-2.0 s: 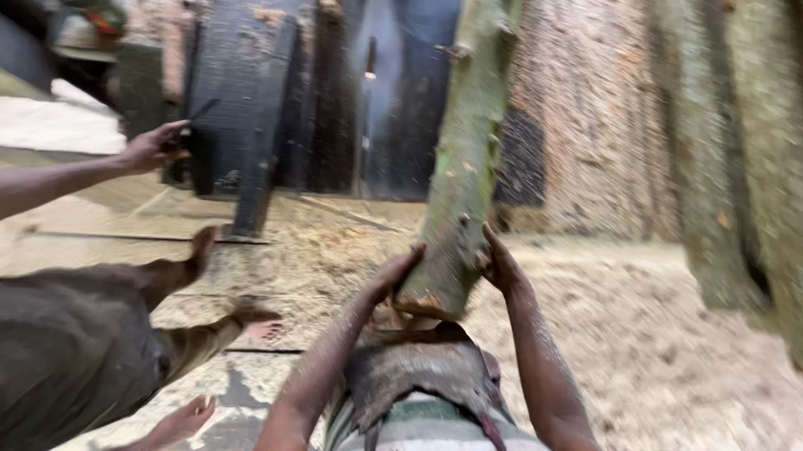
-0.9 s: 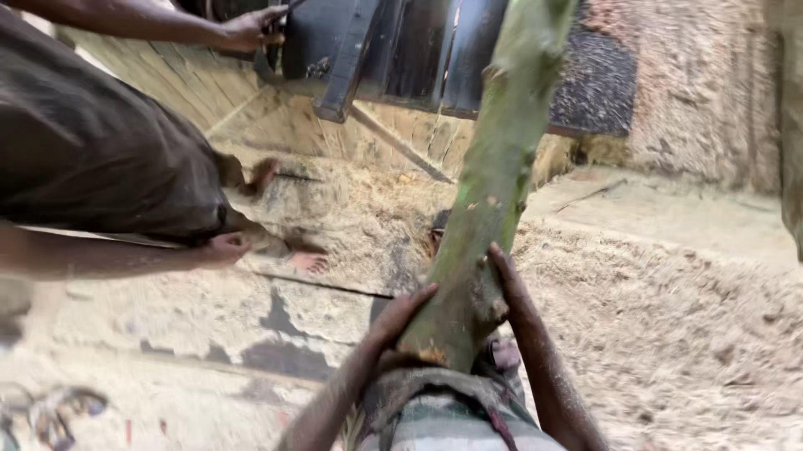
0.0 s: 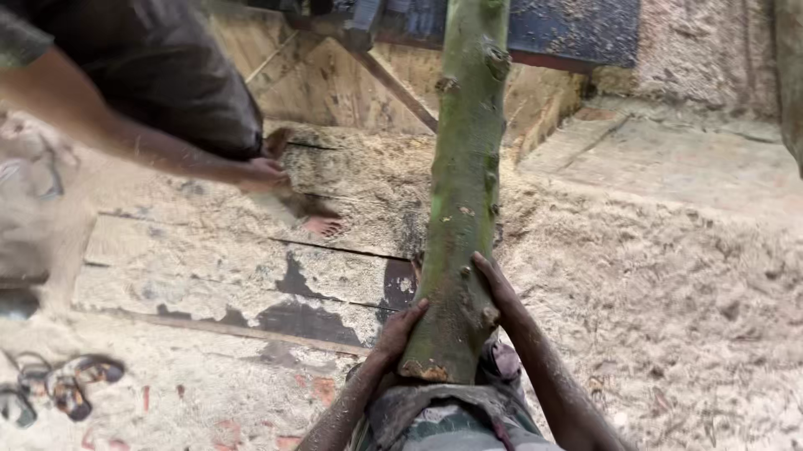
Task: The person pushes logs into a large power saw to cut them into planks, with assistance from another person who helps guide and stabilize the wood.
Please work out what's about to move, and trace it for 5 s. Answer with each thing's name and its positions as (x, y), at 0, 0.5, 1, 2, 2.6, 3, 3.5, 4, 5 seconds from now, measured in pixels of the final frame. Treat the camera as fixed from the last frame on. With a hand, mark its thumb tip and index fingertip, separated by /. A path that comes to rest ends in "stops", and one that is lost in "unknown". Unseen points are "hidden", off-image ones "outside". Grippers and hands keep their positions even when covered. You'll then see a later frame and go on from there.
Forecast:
green knobbly log: (464, 188) (478, 179) (475, 167) (471, 134) (467, 107) (462, 75) (465, 26) outside outside
left hand: (424, 305)/(424, 317) (425, 295)/(426, 309) (422, 282)/(428, 294) (417, 246)/(429, 271) (413, 214)/(411, 238) (413, 177)/(414, 190) (412, 121)/(417, 135) (409, 66)/(414, 109) (383, 48)/(392, 89)
right hand: (477, 255)/(471, 253) (489, 249)/(479, 238) (488, 236)/(484, 224) (487, 194)/(478, 192) (488, 181)/(470, 177) (487, 155)/(485, 145) (498, 106)/(501, 103) (499, 50)/(489, 78) outside/(503, 1)

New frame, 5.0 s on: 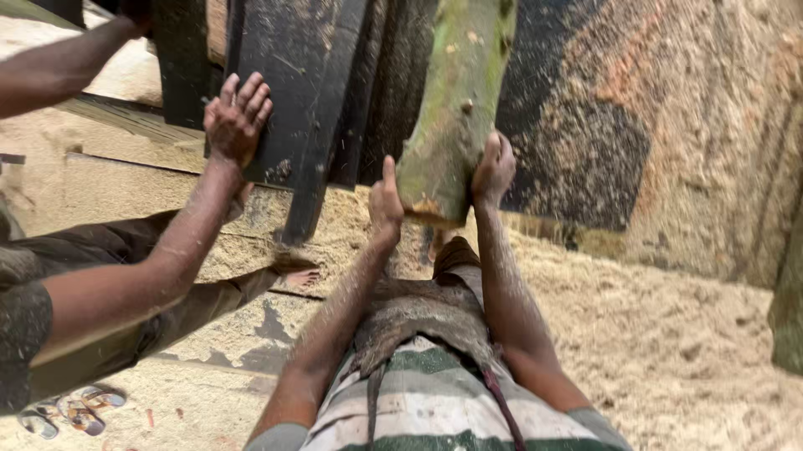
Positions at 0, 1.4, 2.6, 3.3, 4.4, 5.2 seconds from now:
green knobbly log: (458, 100) (463, 26) hidden outside (519, 8) (562, 182)
left hand: (387, 162)/(392, 196) (399, 27)/(408, 67) (194, 95)/(218, 76) (327, 306)/(334, 304) (125, 93)/(154, 71) (330, 292)/(323, 292)
right hand: (496, 135)/(499, 130) outside/(507, 17) unknown

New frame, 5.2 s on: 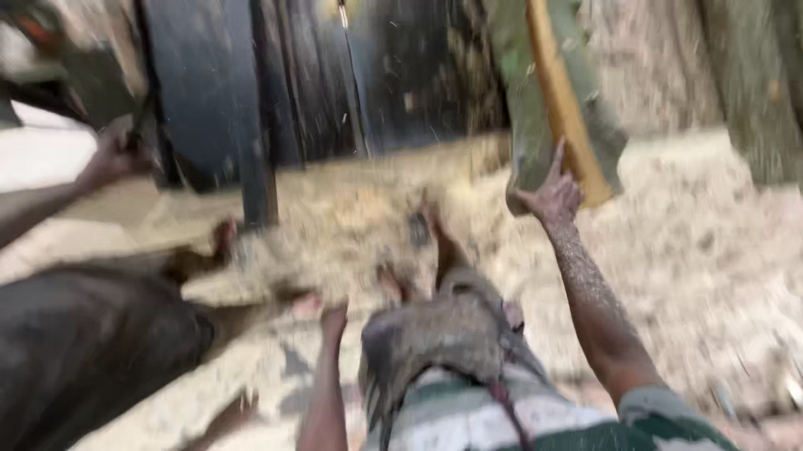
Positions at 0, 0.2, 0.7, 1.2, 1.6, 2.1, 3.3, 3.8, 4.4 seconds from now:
green knobbly log: (524, 106) (533, 139) (501, 200) (474, 279) (479, 251) (473, 208) (430, 18) outside outside
split log slab with yellow face: (571, 100) (638, 14) stops
left hand: (354, 294)/(348, 298) (421, 272)/(415, 274) (475, 278)/(483, 274) (494, 440)/(486, 423) (535, 440)/(485, 383) (522, 383)/(466, 321) (470, 177)/(417, 138) (446, 44)/(394, 25) outside
right hand: (508, 190)/(568, 139) (518, 227)/(573, 178) (504, 304)/(532, 259) (513, 445)/(527, 390) (520, 410)/(532, 356) (509, 341)/(521, 303) (456, 146)/(468, 108) (434, 21)/outside outside

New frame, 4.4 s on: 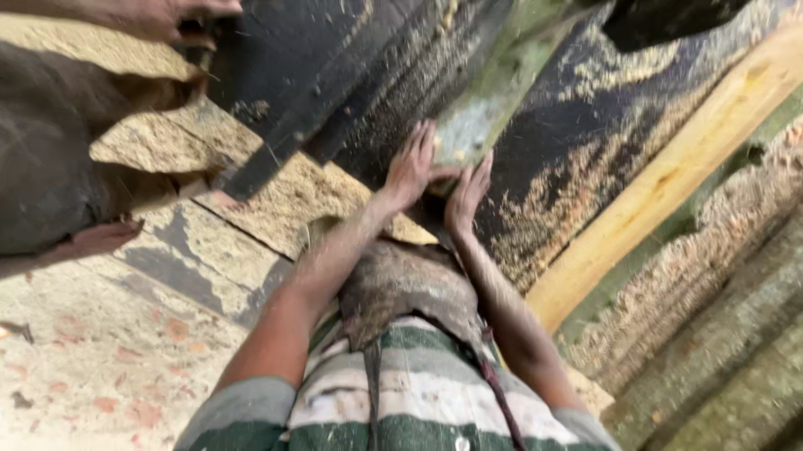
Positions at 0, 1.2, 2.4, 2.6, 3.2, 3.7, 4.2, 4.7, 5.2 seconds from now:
green knobbly log: (502, 81) hidden (491, 200) (450, 254) (322, 343) (309, 301) (332, 281) (386, 191) (440, 109)
long dark wooden guide bar: (314, 100) (367, 129) (410, 122) stops
left hand: (453, 177)/(426, 127) (302, 229)/(276, 209) (294, 283)/(284, 273) (324, 305)/(319, 293) (200, 436)/(213, 418) (211, 390)/(223, 379) (230, 368)/(247, 352) (287, 284)/(291, 275) (327, 208)/(356, 190)
right hand: (466, 171)/(487, 155) (409, 179)/(406, 171) (455, 227)/(512, 239) (387, 290)/(443, 294) (238, 436)/(277, 400) (247, 386)/(283, 353) (263, 362)/(301, 332) (314, 274)/(355, 249) (360, 195)/(418, 156)

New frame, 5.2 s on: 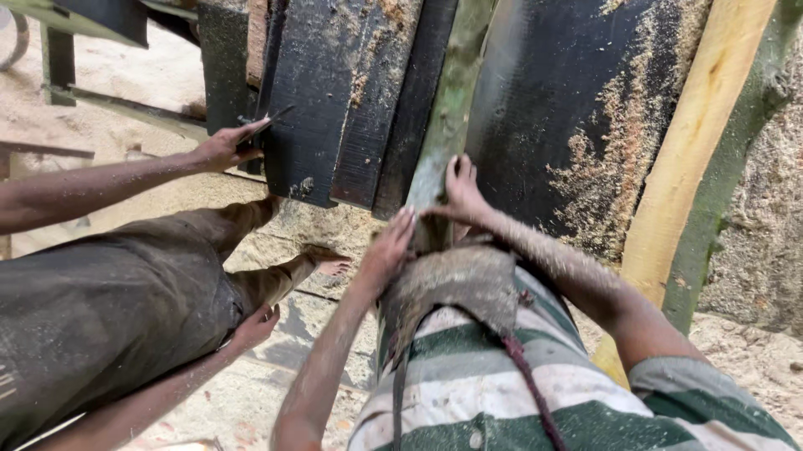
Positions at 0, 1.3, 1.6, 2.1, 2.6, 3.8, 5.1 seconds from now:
green knobbly log: (452, 106) (510, 13) hidden hidden hidden hidden hidden
long dark wooden guide bar: (414, 106) (409, 104) (411, 94) (407, 213) (358, 98) (387, 129) (387, 129)
curved mossy log with pale patches: hidden hidden hidden hidden hidden (656, 187) (501, 301)
left hand: (398, 239)/(414, 213) (400, 224)/(396, 214) (382, 195)/(379, 202) (389, 287)/(386, 275) (349, 200)/(328, 195) (562, 361)/(551, 326) (427, 430)/(406, 373)
right hand: (423, 215)/(457, 156) (514, 145)/(565, 114) (560, 208)/(615, 218) (501, 373)/(507, 390) (523, 358)/(521, 359) (612, 305)/(571, 275) (488, 368)/(497, 348)

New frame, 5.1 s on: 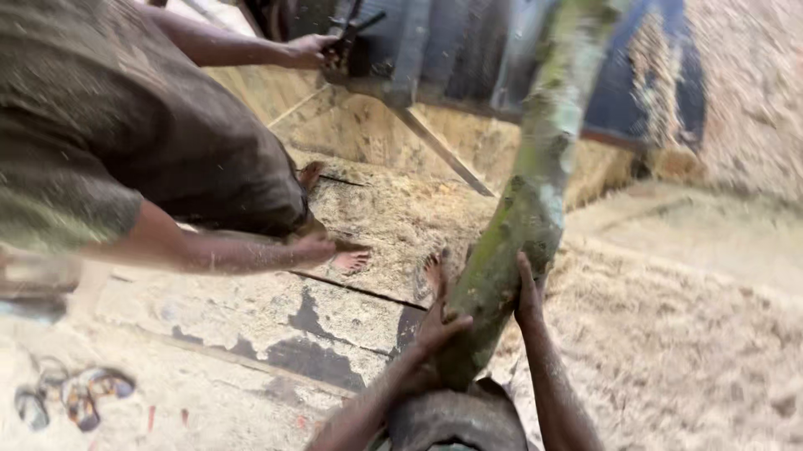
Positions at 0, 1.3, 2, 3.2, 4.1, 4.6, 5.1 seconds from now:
curved mossy log with pale patches: (533, 194) (529, 225) (539, 176) outside outside outside outside
left hand: (468, 323)/(442, 281) (471, 366)/(451, 315) (487, 315)/(459, 266) (555, 122)/(496, 95) outside outside (458, 101)/(447, 94)
right hand: (524, 260)/(531, 249) (518, 294)/(522, 284) (533, 241)/(543, 233) (591, 29)/(596, 31) outside outside outside

